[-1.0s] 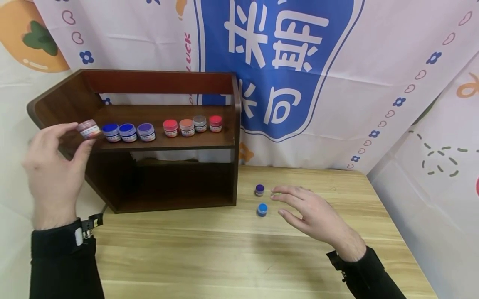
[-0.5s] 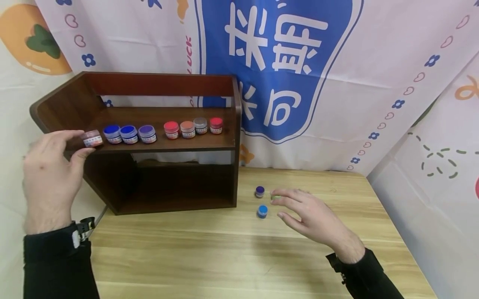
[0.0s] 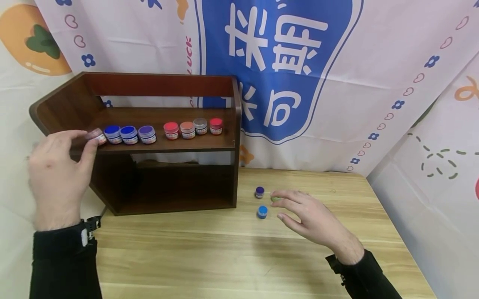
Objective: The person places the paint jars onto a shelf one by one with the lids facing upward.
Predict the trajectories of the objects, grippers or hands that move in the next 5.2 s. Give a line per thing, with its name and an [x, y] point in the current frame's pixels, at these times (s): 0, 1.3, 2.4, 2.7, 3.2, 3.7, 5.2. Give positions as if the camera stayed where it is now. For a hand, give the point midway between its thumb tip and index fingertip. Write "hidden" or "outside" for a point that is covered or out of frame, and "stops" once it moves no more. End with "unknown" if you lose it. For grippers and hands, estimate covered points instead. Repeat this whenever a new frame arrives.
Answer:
light blue paint jar: [262, 212] [262, 212] [262, 212] [262, 213] [266, 216] [259, 214] [252, 215]
left hand: [84, 136] [142, 144] [224, 195] [230, 203] [236, 210] [240, 217] [243, 219]
right hand: [268, 210] [266, 205] [255, 210] [256, 211] [261, 214] [256, 214] [247, 213]

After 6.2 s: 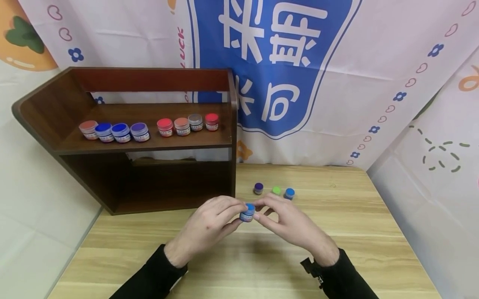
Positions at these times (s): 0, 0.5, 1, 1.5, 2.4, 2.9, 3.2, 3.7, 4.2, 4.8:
light blue paint jar: [248, 213] [239, 200] [208, 170] [177, 139] [149, 132] [144, 131] [148, 129] stops
left hand: [239, 216] [229, 204] [199, 173] [165, 143] [138, 134] [132, 132] [136, 132] [152, 139] [190, 165] [218, 190]
right hand: [245, 211] [247, 208] [256, 207] [260, 207] [259, 212] [259, 214] [258, 214] [260, 205] [265, 197] [275, 194]

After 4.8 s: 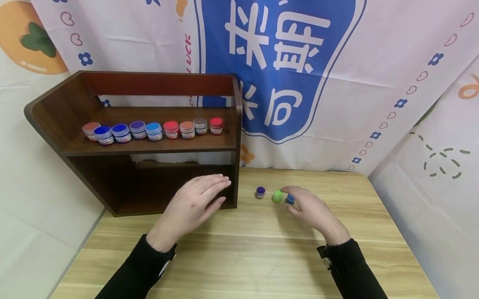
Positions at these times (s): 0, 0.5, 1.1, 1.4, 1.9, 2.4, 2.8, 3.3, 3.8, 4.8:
light blue paint jar: [290, 199] [290, 198] [292, 200] [295, 201] [293, 201] [284, 201] [271, 204] [256, 215] [253, 221] [237, 195]
left hand: [221, 192] [232, 205] [237, 215] [239, 216] [238, 216] [237, 215] [238, 215] [242, 220] [243, 224] [227, 197]
right hand: [277, 197] [284, 199] [287, 201] [287, 202] [286, 202] [277, 201] [266, 204] [251, 213] [247, 218] [256, 205]

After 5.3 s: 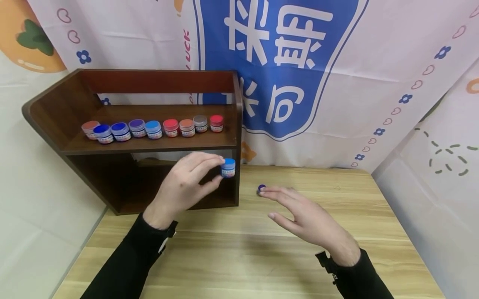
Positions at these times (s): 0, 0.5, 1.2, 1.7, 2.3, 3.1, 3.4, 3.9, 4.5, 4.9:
light blue paint jar: [228, 168] [222, 141] [226, 133] stops
left hand: [216, 170] [210, 143] [219, 137] [219, 137] [227, 164] [234, 192] [239, 201] [245, 208] stops
right hand: [258, 204] [265, 207] [266, 209] [270, 203] [273, 191] [268, 188] [261, 189] [257, 188] [256, 194] [256, 195]

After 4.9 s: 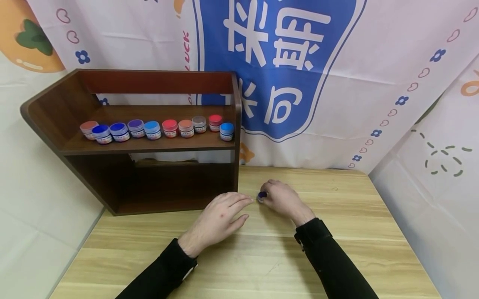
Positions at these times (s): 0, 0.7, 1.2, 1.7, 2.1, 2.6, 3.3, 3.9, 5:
dark purple paint jar: [262, 197] [259, 201] [254, 209] [254, 213] [252, 214] [247, 211] [214, 197] [199, 196] [195, 197]
left hand: [244, 209] [242, 207] [244, 210] [245, 215] [242, 216] [238, 213] [205, 198] [191, 196] [189, 196]
right hand: [255, 195] [254, 199] [249, 205] [249, 208] [249, 208] [248, 209] [256, 206] [267, 204] [272, 194]

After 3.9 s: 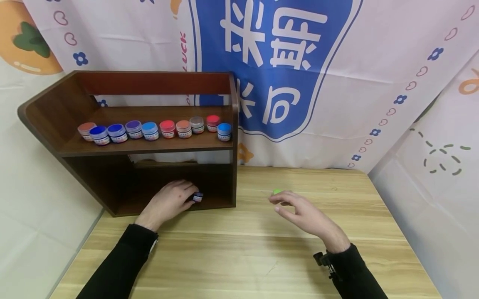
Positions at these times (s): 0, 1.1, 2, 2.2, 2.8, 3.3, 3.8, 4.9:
lime green paint jar: [276, 192] [276, 192] [276, 198] [276, 199] [269, 199] [257, 202] [253, 209] [238, 195]
left hand: [190, 196] [188, 196] [204, 195] [211, 197] [232, 202] [245, 206] [246, 211] [229, 199]
right hand: [265, 204] [271, 194] [270, 198] [270, 197] [263, 197] [251, 200] [248, 204] [254, 200]

